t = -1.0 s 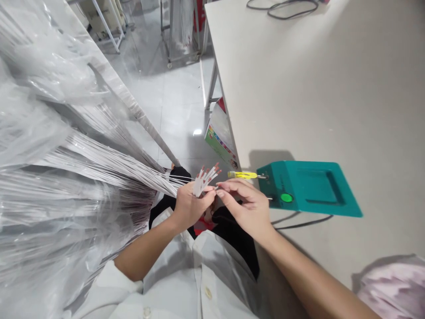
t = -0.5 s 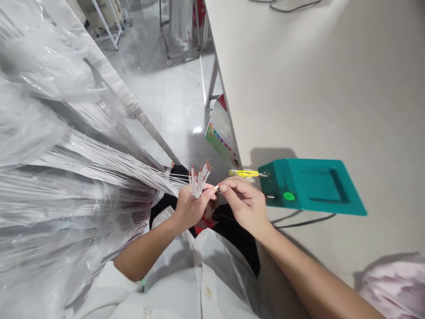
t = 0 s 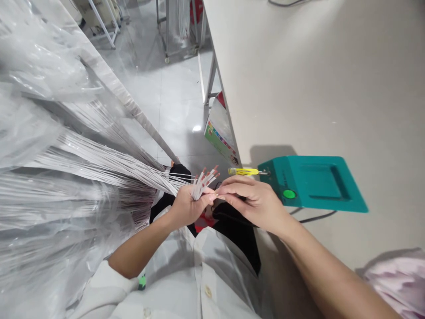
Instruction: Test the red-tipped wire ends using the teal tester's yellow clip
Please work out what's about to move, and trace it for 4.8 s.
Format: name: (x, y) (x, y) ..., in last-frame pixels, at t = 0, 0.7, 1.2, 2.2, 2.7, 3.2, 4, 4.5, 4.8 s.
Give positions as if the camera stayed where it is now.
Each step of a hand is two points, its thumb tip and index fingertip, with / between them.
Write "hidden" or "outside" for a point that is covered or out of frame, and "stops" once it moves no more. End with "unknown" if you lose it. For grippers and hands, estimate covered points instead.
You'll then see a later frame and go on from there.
bundle of white red-tipped wires: (199, 188) (194, 187) (194, 187) (200, 198) (197, 194) (188, 186) (188, 189) (198, 196) (204, 203)
left hand: (216, 195)/(213, 205) (215, 193)/(216, 203) (214, 189)/(216, 194) (214, 203)/(213, 212) (214, 197)/(213, 204) (206, 188)/(204, 200) (208, 191)/(207, 199) (211, 198)/(211, 204) (211, 203)/(214, 206)
right hand: (222, 194)/(216, 196) (221, 189)/(218, 193) (230, 190)/(221, 188) (226, 191)/(225, 198) (221, 195)/(217, 190) (223, 196)/(218, 195) (225, 190)/(218, 190) (222, 194)/(215, 194) (224, 195)/(218, 196)

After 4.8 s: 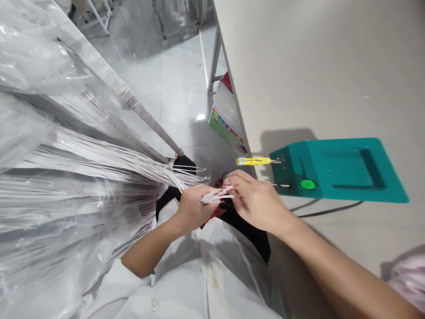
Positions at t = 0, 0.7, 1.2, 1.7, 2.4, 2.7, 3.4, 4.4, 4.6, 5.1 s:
bundle of white red-tipped wires: (210, 197) (203, 192) (206, 197) (200, 192) (195, 186) (192, 183) (212, 186) (209, 176) (213, 168) (217, 164)
left hand: (217, 196)/(221, 200) (216, 192)/(217, 195) (217, 196)/(222, 199) (218, 190)/(217, 200) (220, 189)/(224, 195) (212, 184)/(217, 189) (224, 190)/(223, 198) (227, 178)/(223, 161) (232, 172)/(232, 158) (241, 165)/(234, 152)
right hand: (231, 188)/(224, 189) (227, 182)/(224, 187) (226, 189)/(228, 198) (220, 190)/(219, 191) (226, 185)/(219, 187) (225, 189)/(225, 197) (229, 187)/(230, 189) (264, 174)/(256, 164) (272, 163)/(260, 154) (269, 162)/(264, 166)

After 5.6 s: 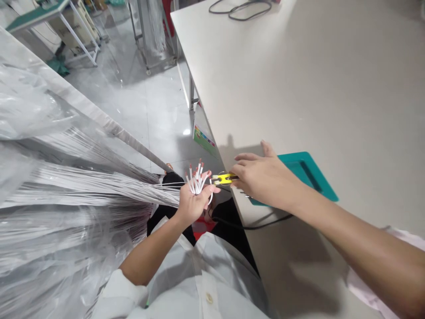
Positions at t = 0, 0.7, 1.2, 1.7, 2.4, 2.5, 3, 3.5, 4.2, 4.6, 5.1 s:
bundle of white red-tipped wires: (197, 184) (200, 185) (192, 187) (191, 200) (197, 199) (186, 195) (194, 197) (193, 200) (179, 193) (185, 199) (181, 201)
left hand: (215, 185)/(210, 172) (217, 188)/(214, 176) (209, 188)/(205, 175) (211, 208)/(215, 200) (211, 205)/(214, 204) (200, 195)/(207, 195) (202, 195)/(208, 192) (203, 203)/(207, 210) (198, 197)/(196, 204) (202, 206)/(204, 212) (203, 207)/(204, 213)
right hand: (234, 178)/(237, 181) (232, 182)/(230, 169) (224, 186)/(225, 169) (209, 199)/(207, 202) (210, 196)/(210, 202) (212, 195)/(211, 201) (207, 201)/(202, 202) (210, 200)/(207, 201) (215, 203)/(208, 202) (214, 200)/(208, 198) (206, 204)/(205, 208)

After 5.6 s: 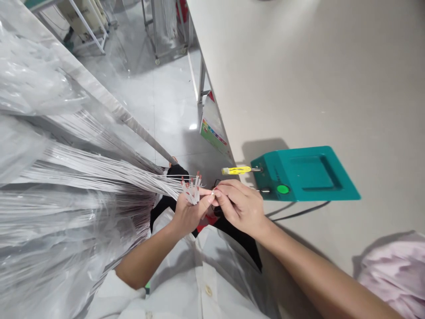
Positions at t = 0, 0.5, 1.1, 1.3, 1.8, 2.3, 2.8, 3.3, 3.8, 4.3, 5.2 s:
bundle of white red-tipped wires: (193, 192) (190, 192) (201, 200) (204, 204) (199, 195) (199, 179) (205, 174) (211, 176) (200, 178) (197, 188) (196, 188)
left hand: (213, 195)/(215, 203) (211, 192)/(214, 200) (208, 197)/(211, 198) (207, 201)/(212, 194) (211, 196)/(212, 204) (214, 185)/(212, 168) (224, 178)/(223, 166) (224, 178)/(225, 175) (216, 180)/(217, 174) (219, 194)/(216, 175) (221, 191)/(216, 177)
right hand: (218, 193)/(214, 193) (222, 184)/(213, 183) (216, 191)/(214, 197) (216, 191)/(219, 199) (216, 193)/(211, 195) (250, 175)/(241, 165) (255, 167)/(250, 176) (246, 171)/(241, 160) (235, 181)/(235, 158) (218, 191)/(213, 185) (220, 186)/(213, 185)

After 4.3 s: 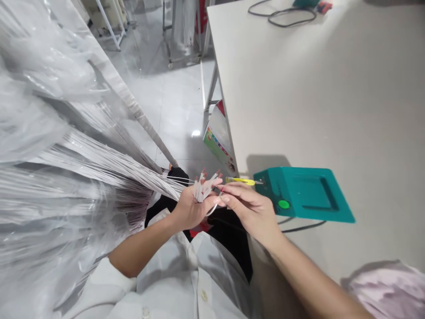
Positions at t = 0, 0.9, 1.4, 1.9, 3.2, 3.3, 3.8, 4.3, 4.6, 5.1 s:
bundle of white red-tipped wires: (202, 191) (201, 190) (202, 193) (202, 197) (207, 180) (207, 179) (211, 176) (216, 178) (217, 177) (212, 178)
right hand: (223, 196)/(219, 189) (225, 192)/(218, 190) (225, 199)/(216, 196) (227, 204)/(217, 203) (257, 182)/(245, 177) (257, 181)/(244, 180) (256, 179)/(252, 186) (258, 180)/(252, 187) (257, 179)/(252, 187) (245, 186)/(241, 167)

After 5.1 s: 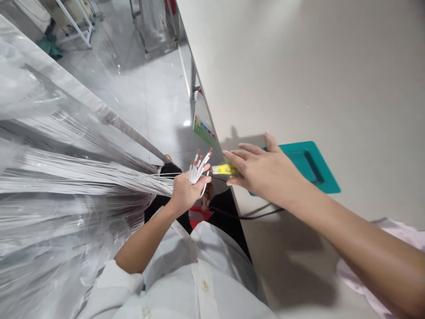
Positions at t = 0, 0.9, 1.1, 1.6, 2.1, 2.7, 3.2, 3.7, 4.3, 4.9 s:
bundle of white red-tipped wires: (197, 173) (183, 191) (184, 192) (182, 184) (184, 187) (183, 188) (191, 193) (190, 193) (185, 190) (182, 193)
left hand: (210, 178)/(208, 166) (202, 202)/(204, 180) (201, 197)/(200, 181) (198, 187)/(196, 178) (197, 190)/(201, 196) (195, 187)/(200, 185) (206, 195)/(208, 187) (207, 191)/(205, 195) (193, 191)/(192, 195) (196, 190)/(199, 198)
right hand: (230, 174)/(223, 156) (201, 195)/(199, 193) (202, 191)/(199, 190) unknown

